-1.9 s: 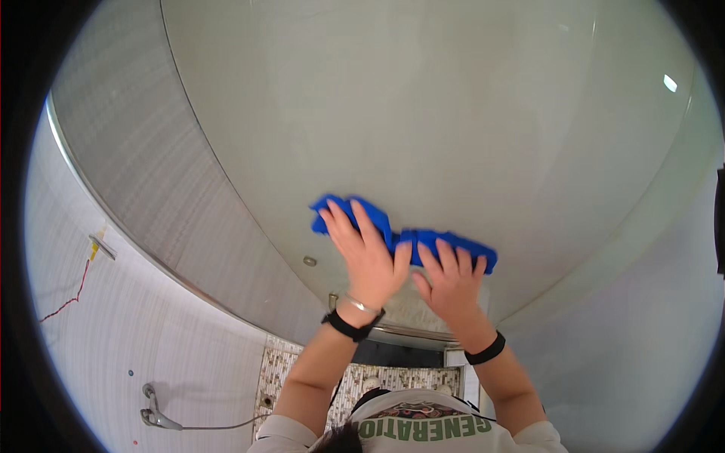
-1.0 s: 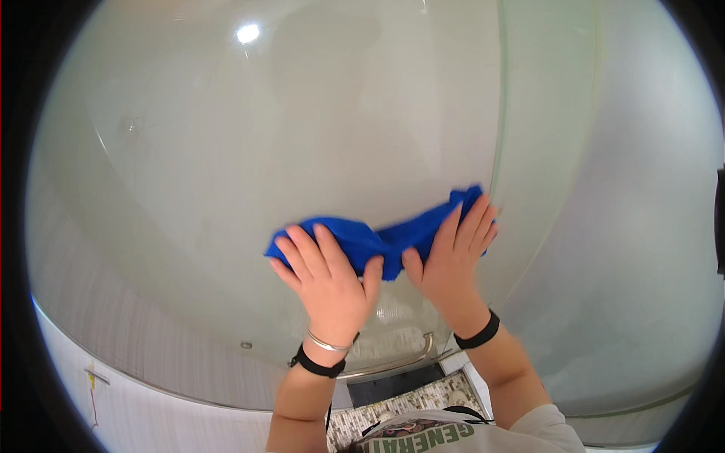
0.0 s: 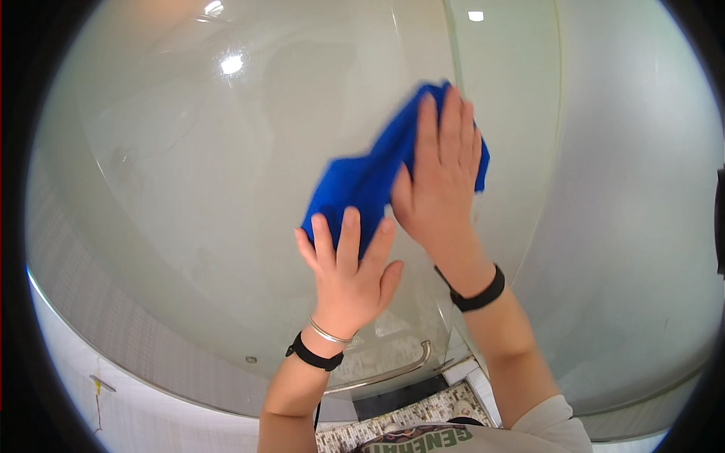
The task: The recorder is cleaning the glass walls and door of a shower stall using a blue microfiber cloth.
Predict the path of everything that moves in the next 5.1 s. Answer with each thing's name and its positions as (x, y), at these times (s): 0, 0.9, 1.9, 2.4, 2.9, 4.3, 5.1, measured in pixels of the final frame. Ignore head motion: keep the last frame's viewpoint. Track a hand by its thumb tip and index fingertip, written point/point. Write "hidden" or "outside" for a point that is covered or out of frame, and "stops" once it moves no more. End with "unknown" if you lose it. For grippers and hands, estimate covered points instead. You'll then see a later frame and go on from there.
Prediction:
blue microfiber cloth: (383, 170) (235, 198) (147, 235) (160, 249) (206, 292) outside outside
frosted glass door: (278, 210) (278, 210) (278, 210) (278, 210) (278, 210) (342, 290) (460, 302)
left hand: (381, 256)/(360, 210) (251, 223)/(217, 197) (151, 247)/(123, 235) (168, 254)/(142, 244) (220, 302)/(190, 296) outside outside
right hand: (402, 163)/(424, 104) (265, 215)/(243, 176) (170, 258)/(141, 225) (177, 271)/(156, 243) (219, 304)/(201, 282) (356, 395)/(355, 382) (420, 433)/(413, 424)

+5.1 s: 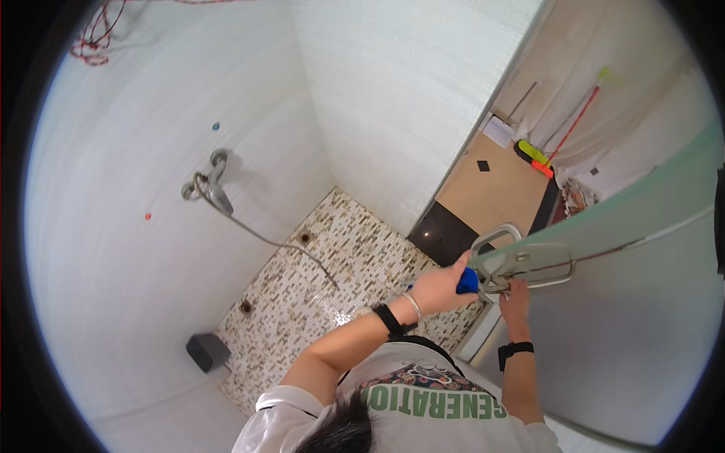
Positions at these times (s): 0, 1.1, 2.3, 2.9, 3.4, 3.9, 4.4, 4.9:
blue microfiber cloth: (467, 281) (473, 404) (578, 365) (589, 369) (612, 390) (566, 411) (607, 421) (584, 422)
frosted glass door: (612, 255) (627, 338) (635, 368) (663, 359) stops
left hand: (473, 297)/(462, 252) (460, 412)/(492, 390) (574, 371)/(578, 364) (572, 386)/(586, 389) (593, 399)/(616, 399) (558, 409)/(573, 413) (597, 417)/(614, 421) (572, 408)/(586, 409)
right hand: (502, 293)/(508, 282) (537, 409)/(541, 410) (551, 432)/(549, 436) (544, 430)/(551, 439) (580, 401)/(598, 413) (540, 410)/(559, 413) (585, 422)/(597, 428) (573, 416)/(585, 421)

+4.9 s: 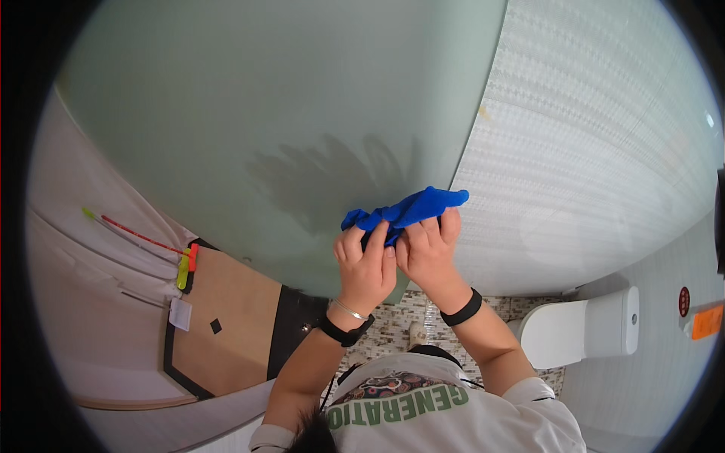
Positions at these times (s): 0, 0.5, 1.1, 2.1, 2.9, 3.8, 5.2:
blue microfiber cloth: (402, 212) (396, 223) (389, 242) (389, 238) (359, 198) (266, 144) (219, 74)
left hand: (387, 250)/(384, 226) (377, 243)/(371, 228) (381, 247)/(376, 240) (387, 253)/(382, 244) (348, 213)/(322, 186) (246, 153)/(200, 129) (222, 104)/(185, 66)
right hand: (399, 235)/(401, 217) (390, 247)/(392, 233) (403, 247)/(411, 237) (413, 234)/(416, 222) (370, 216)/(379, 177) (299, 174)/(288, 131) (246, 113)/(230, 45)

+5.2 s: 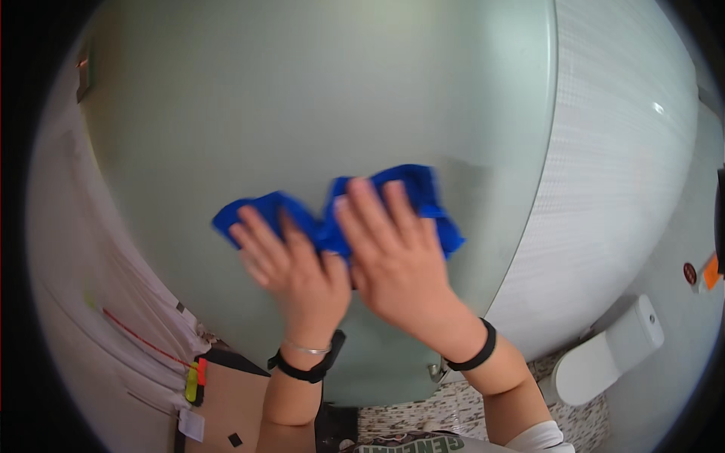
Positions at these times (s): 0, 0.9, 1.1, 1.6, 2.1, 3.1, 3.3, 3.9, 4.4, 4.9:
blue microfiber cloth: (333, 222) (272, 221) (209, 242) (323, 190) (192, 218) (246, 283) (276, 298) (327, 335) (366, 362) (385, 343)
left hand: (330, 247)/(287, 205) (267, 240)/(240, 196) (217, 256)/(189, 223) (318, 224)/(307, 175) (186, 227)/(167, 190) (237, 290)/(211, 261) (265, 306)/(239, 281) (319, 340)/(305, 319) (356, 367)/(356, 355) (373, 350)/(374, 334)
right hand: (363, 257)/(356, 201) (288, 238)/(291, 186) (226, 259)/(209, 220) (361, 208)/(381, 151) (211, 232)/(200, 183) (257, 292)/(261, 259) (283, 309)/(293, 280) (334, 337)/(340, 319) (373, 367)/(386, 352) (396, 347)/(433, 333)

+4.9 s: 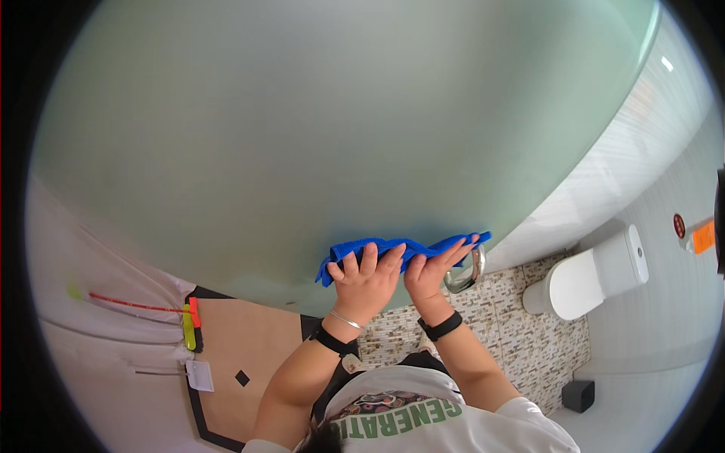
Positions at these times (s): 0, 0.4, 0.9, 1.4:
blue microfiber cloth: (408, 249) (421, 262) (405, 264) (315, 264)
left hand: (393, 259)/(399, 240) (401, 276)/(415, 260) (399, 275)/(405, 260) (301, 268)/(260, 264)
right hand: (418, 253)/(462, 235) (426, 258)/(467, 248) (403, 268)/(440, 252) (327, 270)/(336, 243)

